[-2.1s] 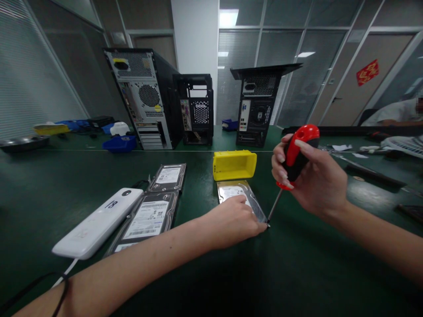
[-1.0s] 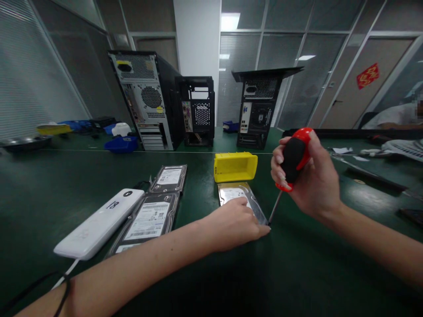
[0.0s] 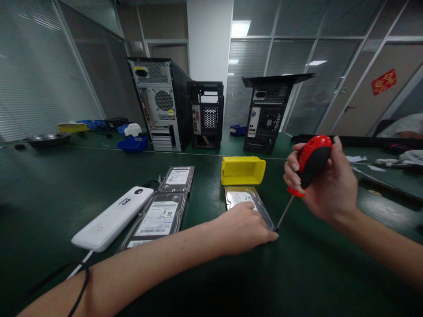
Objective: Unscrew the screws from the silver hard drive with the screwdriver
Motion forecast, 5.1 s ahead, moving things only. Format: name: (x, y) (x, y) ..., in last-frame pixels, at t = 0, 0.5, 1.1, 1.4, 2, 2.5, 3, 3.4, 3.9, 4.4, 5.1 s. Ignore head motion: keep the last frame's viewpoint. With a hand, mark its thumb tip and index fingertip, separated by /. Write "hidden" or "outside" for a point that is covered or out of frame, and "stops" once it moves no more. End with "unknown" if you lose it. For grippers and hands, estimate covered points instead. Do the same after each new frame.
right hand: (336, 138)/(299, 151) (313, 145)/(305, 155) (323, 142)/(311, 151) (324, 143)/(312, 151) (322, 145)/(313, 152) (320, 146)/(312, 152) (311, 152)/(297, 150) (316, 143)/(292, 141) (300, 146)/(294, 144) (302, 143)/(300, 147) (312, 140)/(304, 145)

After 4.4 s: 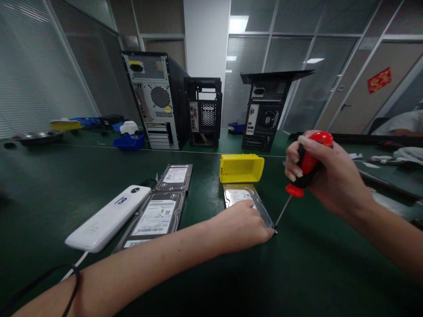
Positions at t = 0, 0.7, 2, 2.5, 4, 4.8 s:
red and black screwdriver: (303, 175) (301, 175) (309, 179) (310, 179) (303, 176) (297, 174)
left hand: (259, 235)/(266, 234) (259, 235)/(266, 234) (259, 235)/(269, 233) (256, 235)/(268, 236) (226, 215)/(225, 218) (259, 248)/(273, 235)
right hand: (302, 139)/(300, 144) (312, 136)/(304, 141) (299, 153)/(307, 157) (328, 141)/(309, 159) (334, 134)/(302, 146) (318, 142)/(295, 145)

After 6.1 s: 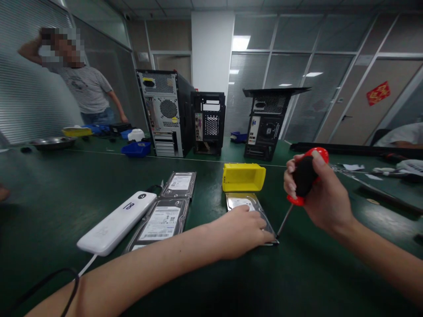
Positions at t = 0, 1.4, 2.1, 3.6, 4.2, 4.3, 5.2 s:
red and black screwdriver: (301, 185) (304, 190) (304, 193) (306, 188) (315, 193) (317, 195) (310, 191)
right hand: (312, 155)/(298, 163) (300, 164)/(303, 165) (318, 162)/(300, 163) (335, 151)/(302, 159) (361, 158)/(309, 168) (359, 167)/(316, 171) (343, 154)/(301, 168)

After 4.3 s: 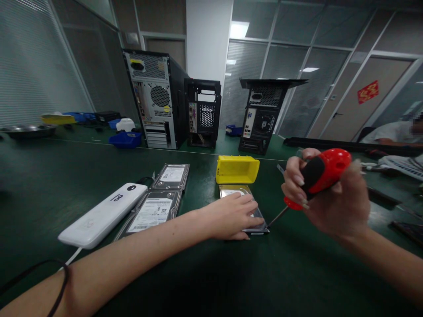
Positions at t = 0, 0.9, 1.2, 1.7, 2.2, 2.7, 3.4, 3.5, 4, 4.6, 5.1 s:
red and black screwdriver: (309, 185) (302, 181) (298, 181) (290, 186) (292, 178) (292, 177) (294, 177) (296, 177) (288, 177) (295, 179) (300, 181)
left hand: (249, 239)/(264, 221) (249, 239)/(264, 221) (249, 239)/(265, 222) (249, 239)/(265, 221) (249, 238)/(265, 222) (249, 239)/(265, 222) (250, 244)/(267, 232) (251, 247)/(267, 234) (248, 241)/(268, 232) (250, 237)/(267, 233) (250, 236)/(265, 233)
right hand: (353, 156)/(309, 161) (337, 144)/(294, 158) (311, 157)/(296, 155) (286, 168)/(282, 156) (297, 152)/(292, 150) (311, 143)/(293, 146) (310, 142)/(293, 148) (307, 142)/(297, 149) (297, 151)/(286, 143) (305, 151)/(296, 148) (334, 142)/(304, 154)

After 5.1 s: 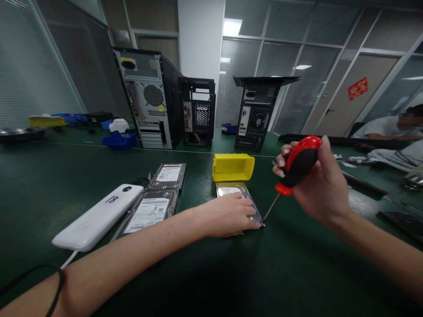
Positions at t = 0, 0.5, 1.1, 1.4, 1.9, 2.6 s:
right hand: (322, 137)/(295, 150) (327, 143)/(286, 161) (315, 141)/(280, 155) (322, 141)/(284, 150) (318, 138)/(282, 148) (317, 140)/(285, 159)

